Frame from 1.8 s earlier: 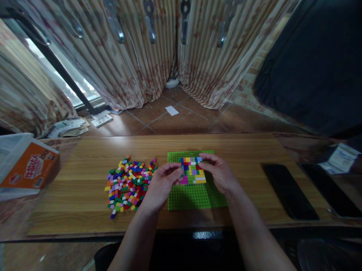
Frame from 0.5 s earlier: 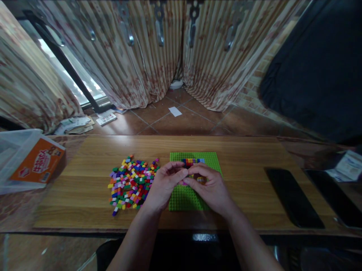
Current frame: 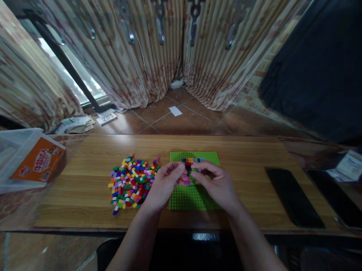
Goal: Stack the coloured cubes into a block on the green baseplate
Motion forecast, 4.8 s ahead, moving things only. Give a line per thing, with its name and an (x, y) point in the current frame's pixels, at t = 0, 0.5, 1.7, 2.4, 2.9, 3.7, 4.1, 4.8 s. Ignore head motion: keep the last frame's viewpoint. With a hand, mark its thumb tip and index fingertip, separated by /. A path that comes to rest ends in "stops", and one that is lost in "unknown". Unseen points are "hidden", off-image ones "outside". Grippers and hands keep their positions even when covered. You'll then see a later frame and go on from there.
small yellow brick: hidden hidden hidden hidden hidden (156, 201) (156, 196) (168, 181)
left hand: (188, 166)/(186, 169) (186, 167)/(184, 168) (185, 169)/(181, 165) (185, 171)/(184, 165) (185, 175)/(192, 167) (125, 162)/(126, 159) (127, 163)/(129, 160) (168, 180)/(170, 188)
right hand: (192, 173)/(191, 170) (215, 159)/(209, 156) (203, 163)/(203, 157) (205, 160)/(203, 156) (217, 156)/(214, 155) (155, 205)/(156, 202) (155, 198)/(155, 200) (171, 182)/(163, 173)

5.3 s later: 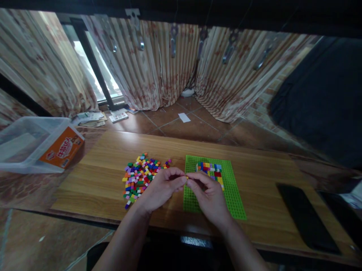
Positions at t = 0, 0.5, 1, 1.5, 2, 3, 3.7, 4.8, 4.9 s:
small yellow brick: (187, 178) (212, 169) (199, 170) (199, 169) (199, 169) (199, 168) hidden hidden hidden
small orange brick: (177, 172) (177, 172) (177, 172) (177, 172) (177, 172) hidden (199, 173) (203, 170) (203, 170)
left hand: (191, 179)/(188, 183) (194, 178)/(195, 176) (199, 184)/(203, 170) (199, 186)/(201, 172) (200, 185)/(200, 170) (175, 172)/(177, 172) (204, 174)/(200, 178) (199, 183)/(201, 169) (199, 183)/(201, 169)
right hand: (189, 181)/(184, 178) (214, 170)/(211, 169) (202, 171)/(200, 170) (202, 169)/(205, 169) (201, 168)/(205, 168) (222, 163)/(220, 162) (202, 174)/(199, 172) (204, 170)/(202, 171) (203, 169)/(202, 171)

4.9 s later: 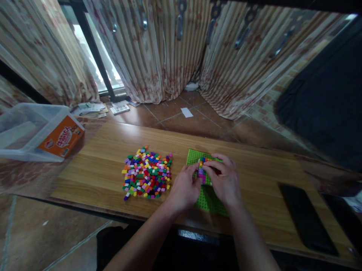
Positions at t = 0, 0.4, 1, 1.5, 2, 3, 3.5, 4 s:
small magenta brick: (170, 155) (170, 155) (170, 155) (170, 155) (179, 159) (205, 172) (207, 168) (205, 168)
left hand: (199, 179)/(202, 165) (199, 179)/(202, 166) (200, 179)/(202, 166) (200, 180)/(201, 169) (171, 156)/(172, 154) (209, 172)/(205, 166) (202, 173)/(201, 168) (200, 176)/(202, 168)
right hand: (204, 165)/(203, 166) (203, 165)/(207, 164) (202, 165)/(208, 163) (212, 159)/(208, 159) (213, 162)/(210, 163) (205, 174)/(201, 174) (209, 168)/(208, 167) (206, 168)/(208, 164)

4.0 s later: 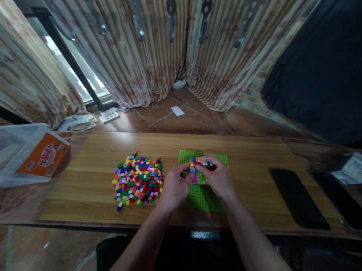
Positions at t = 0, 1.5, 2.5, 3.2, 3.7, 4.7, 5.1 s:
small yellow cube: hidden (160, 191) (162, 184) (200, 165) (199, 165) hidden hidden
left hand: (191, 174)/(193, 166) (154, 159)/(154, 153) (158, 161)/(159, 155) (187, 176)/(192, 169) (191, 177)/(196, 170) (195, 183)/(196, 177) (165, 165)/(168, 160)
right hand: (196, 165)/(198, 161) (166, 192)/(162, 196) (165, 186)/(161, 189) (202, 164)/(199, 165) (199, 164)/(200, 163) (214, 153)/(210, 157) (200, 164)/(196, 162)

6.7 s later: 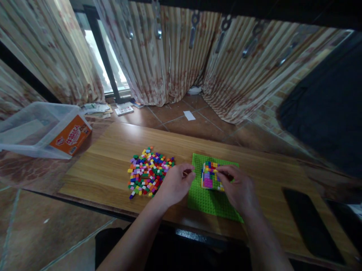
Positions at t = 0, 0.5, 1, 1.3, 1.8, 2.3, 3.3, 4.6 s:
small lilac brick: hidden hidden hidden hidden hidden hidden (173, 177) (218, 171)
left hand: (195, 174)/(200, 173) (197, 176)/(202, 178) (195, 176)/(201, 180) (195, 176)/(201, 180) (193, 176)/(199, 181) (180, 162)/(184, 159) (166, 155)/(168, 152) (178, 159)/(180, 158)
right hand: (217, 172)/(214, 173) (218, 172)/(213, 173) (223, 168)/(222, 169) (220, 166)/(222, 163) (217, 167)/(218, 164) (229, 163)/(225, 161) (175, 177)/(171, 178) (220, 171)/(219, 173)

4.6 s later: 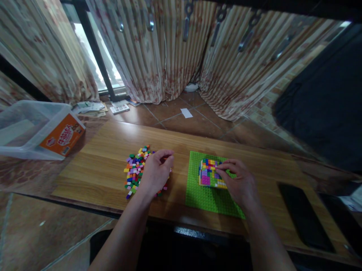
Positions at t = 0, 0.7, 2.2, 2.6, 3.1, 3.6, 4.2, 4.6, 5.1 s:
small pink brick: hidden hidden hidden hidden hidden (165, 187) (220, 167) (217, 166) (217, 167)
left hand: (175, 157)/(177, 156) (174, 158)/(177, 156) (166, 154)/(168, 151) (165, 155)/(167, 152) (166, 155)/(169, 152) (166, 155)/(168, 152) (174, 157)/(176, 156) stops
right hand: (217, 168)/(216, 170) (217, 164)/(216, 161) (169, 191)/(165, 192) (164, 190)/(161, 192) (164, 190)/(161, 191) (166, 189)/(162, 190) (222, 165)/(222, 167) (219, 166)/(218, 167) (218, 168)/(218, 168)

